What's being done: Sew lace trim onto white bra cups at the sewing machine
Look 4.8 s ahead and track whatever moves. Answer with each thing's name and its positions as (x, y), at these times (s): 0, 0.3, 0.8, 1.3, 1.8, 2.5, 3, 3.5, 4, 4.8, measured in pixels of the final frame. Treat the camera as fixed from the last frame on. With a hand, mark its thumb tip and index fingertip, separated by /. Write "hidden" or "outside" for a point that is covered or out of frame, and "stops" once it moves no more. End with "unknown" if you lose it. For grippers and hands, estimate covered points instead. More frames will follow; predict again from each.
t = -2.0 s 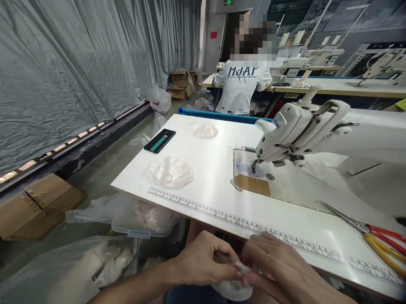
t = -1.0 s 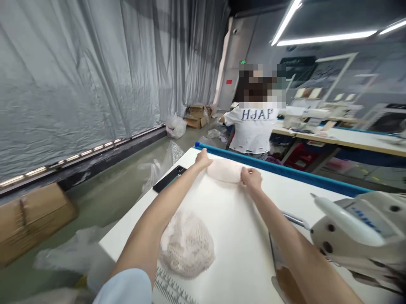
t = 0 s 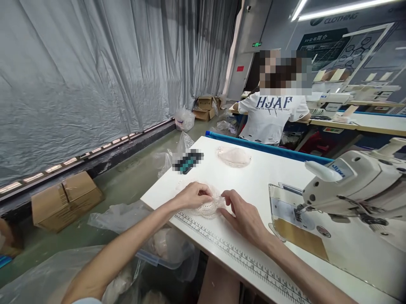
cream lace piece: hidden (202, 202) (201, 188) (222, 200) (269, 245) (276, 233) (275, 238) stops
cream lace piece: (210, 203) (209, 204) (233, 202) outside (336, 296) stops
sheer white mesh cup: hidden hidden hidden hidden hidden (405, 256) outside outside outside hidden
left hand: (212, 199)/(212, 202) (211, 192)/(206, 194) (200, 175)/(195, 175) (259, 199)/(252, 198) (294, 265)/(310, 271) (314, 276)/(341, 282) outside (380, 252)/(385, 258) outside unknown
right hand: (224, 208)/(223, 200) (216, 195)/(211, 193) (269, 199)/(258, 191) outside outside outside/(402, 240) outside outside outside unknown

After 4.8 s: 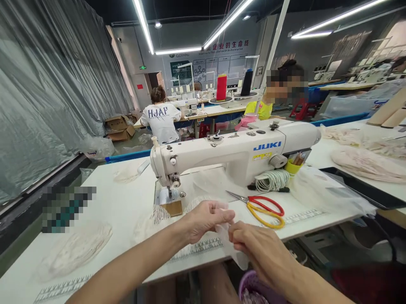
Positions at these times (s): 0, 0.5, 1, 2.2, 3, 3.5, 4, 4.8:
sheer white mesh cup: (232, 236) (204, 279) outside (214, 214) stops
sheer white mesh cup: (213, 183) (213, 183) (213, 183) (213, 183) (213, 185) (248, 187) (215, 241) outside
left hand: (237, 211)/(233, 213) (208, 262)/(208, 256) (194, 294)/(199, 291) (199, 212)/(201, 195) (201, 196)/(207, 194) (221, 179)/(228, 178) (211, 224)/(210, 226) (123, 242)/(127, 249)
right hand: (237, 242)/(237, 253) (208, 258)/(213, 265) (206, 274)/(216, 293) (246, 198)/(246, 196) (215, 171)/(215, 175) (272, 176)/(278, 183) (220, 222)/(220, 220) (148, 278)/(159, 290)

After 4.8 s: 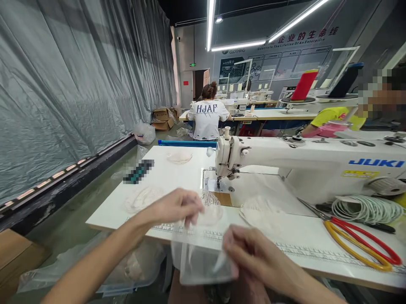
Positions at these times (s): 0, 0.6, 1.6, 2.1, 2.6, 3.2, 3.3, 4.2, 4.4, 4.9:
cream lace piece: (266, 217) (258, 211) (288, 211) stops
sheer white mesh cup: (266, 215) (259, 211) (289, 210) stops
sheer white mesh cup: (202, 252) (207, 209) (229, 213) (254, 207) (302, 195) stops
sheer white mesh cup: (263, 187) (263, 187) (267, 186) (255, 207) (323, 252) (353, 286) (358, 290) (367, 276) outside outside
left hand: (204, 206)/(202, 214) (204, 196)/(198, 195) (219, 196)/(216, 197) unknown
right hand: (225, 243)/(232, 257) (254, 217)/(250, 210) (264, 177)/(266, 177) (274, 233)/(271, 232) (389, 240)/(386, 256) (378, 244)/(379, 260) (370, 240)/(373, 257) outside outside outside

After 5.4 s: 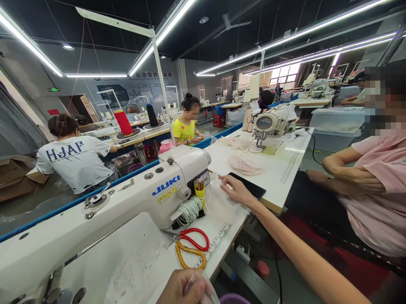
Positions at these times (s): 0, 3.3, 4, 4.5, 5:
sheer white mesh cup: (204, 289) outside (149, 262) (129, 238) (129, 238)
sheer white mesh cup: (221, 201) hidden hidden outside outside
left hand: (207, 277)/(210, 296) outside unknown

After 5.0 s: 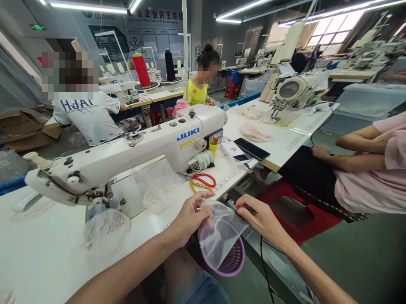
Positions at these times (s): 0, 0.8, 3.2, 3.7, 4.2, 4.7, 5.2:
sheer white mesh cup: (219, 233) (223, 232) hidden hidden (218, 222) (232, 229) (224, 249)
sheer white mesh cup: (225, 164) (225, 164) (231, 152) (235, 145) (255, 156) (241, 221) (229, 245)
left hand: (220, 205)/(216, 198) (225, 236)/(220, 211) unknown
right hand: (240, 207)/(239, 208) (219, 208)/(225, 217) (232, 144)/(233, 147) (234, 137)/(234, 137) (245, 144)/(241, 153) (229, 200)/(233, 210) (219, 230)/(226, 224)

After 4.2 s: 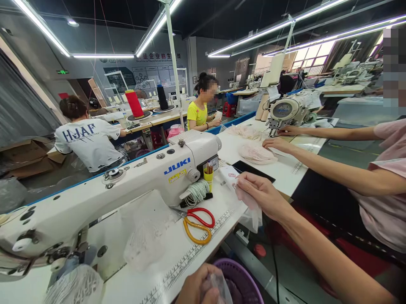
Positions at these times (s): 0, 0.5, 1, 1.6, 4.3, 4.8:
sheer white mesh cup: (217, 287) outside outside outside hidden hidden
sheer white mesh cup: (249, 207) outside outside outside hidden hidden
sheer white mesh cup: hidden (223, 198) (223, 198) (223, 198) (240, 189) (259, 220)
left hand: (221, 286)/(222, 277) (223, 264)/(235, 277) (223, 301)/outside outside unknown
right hand: (238, 180)/(237, 189) (225, 263)/(232, 277) outside/(226, 297) outside (238, 169)/(235, 174) (233, 187)/(236, 195)

